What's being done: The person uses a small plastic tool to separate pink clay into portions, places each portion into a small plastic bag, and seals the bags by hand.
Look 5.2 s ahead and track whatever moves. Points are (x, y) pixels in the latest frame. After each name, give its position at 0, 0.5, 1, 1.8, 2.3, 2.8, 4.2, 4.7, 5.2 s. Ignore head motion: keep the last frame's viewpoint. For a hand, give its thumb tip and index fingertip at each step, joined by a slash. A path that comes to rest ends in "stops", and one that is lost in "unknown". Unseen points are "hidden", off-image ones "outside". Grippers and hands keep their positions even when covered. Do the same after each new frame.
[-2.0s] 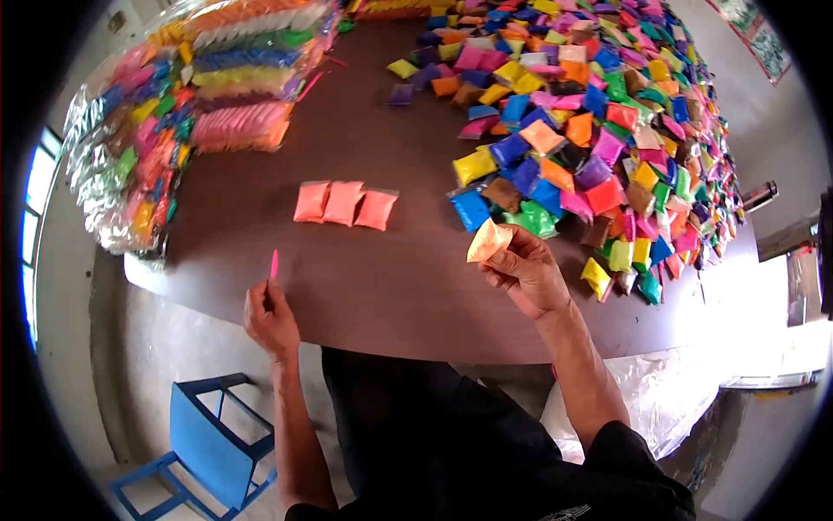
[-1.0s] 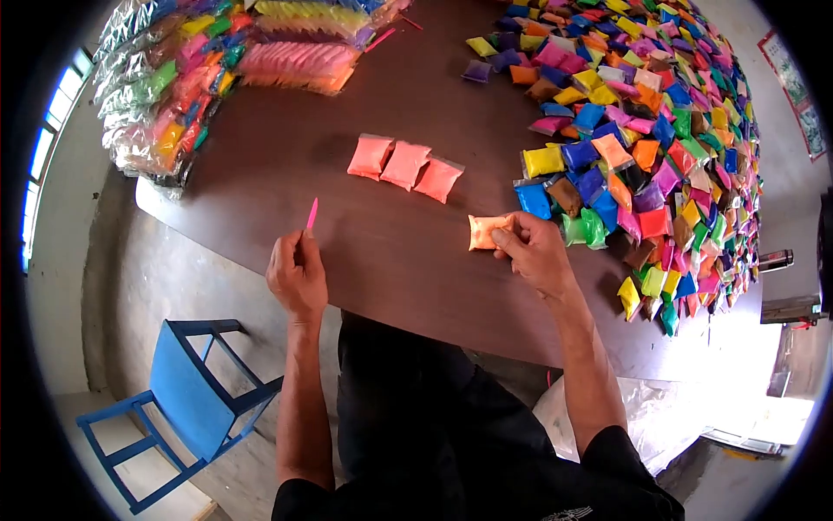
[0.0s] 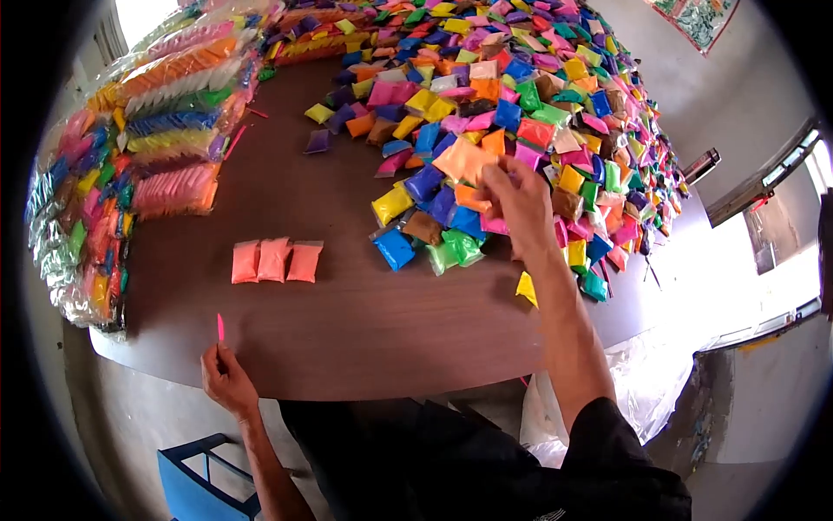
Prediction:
pink plastic clay tool: (220, 330) (220, 329) (221, 328) (223, 330) (227, 329) (224, 330) (232, 330) (239, 345) (239, 345)
salmon pink clay packet: hidden hidden hidden hidden (611, 203) (613, 207) (420, 344) (404, 346) (389, 350)
left hand: (220, 346)/(219, 344) (219, 346)/(218, 343) (218, 343)/(216, 342) (219, 340)/(217, 342) (224, 342)/(223, 346) (223, 342)/(223, 345) (235, 343)/(229, 344) (386, 360)/(374, 343) (381, 346)/(372, 348)
right hand: (483, 175)/(484, 171) (493, 322)/(494, 311) (496, 330)/(499, 322) (505, 335)/(507, 329) (615, 211)/(613, 218) (605, 212)/(602, 210) (424, 345)/(415, 326) (409, 359)/(405, 342) (404, 370)/(406, 359)

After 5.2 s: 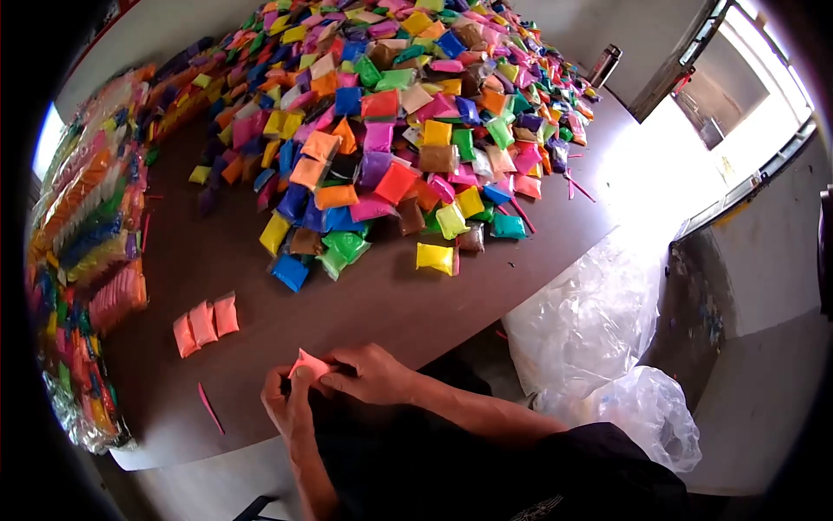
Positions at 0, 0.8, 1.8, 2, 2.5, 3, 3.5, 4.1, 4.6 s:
left hand: (302, 367)/(300, 370) (318, 369)/(310, 376) (308, 368)/(307, 376) (305, 370)/(304, 376) (308, 368)/(311, 373) (316, 369)/(318, 370) (314, 370)/(315, 369) (311, 368)/(309, 378) (308, 370)/(308, 373)

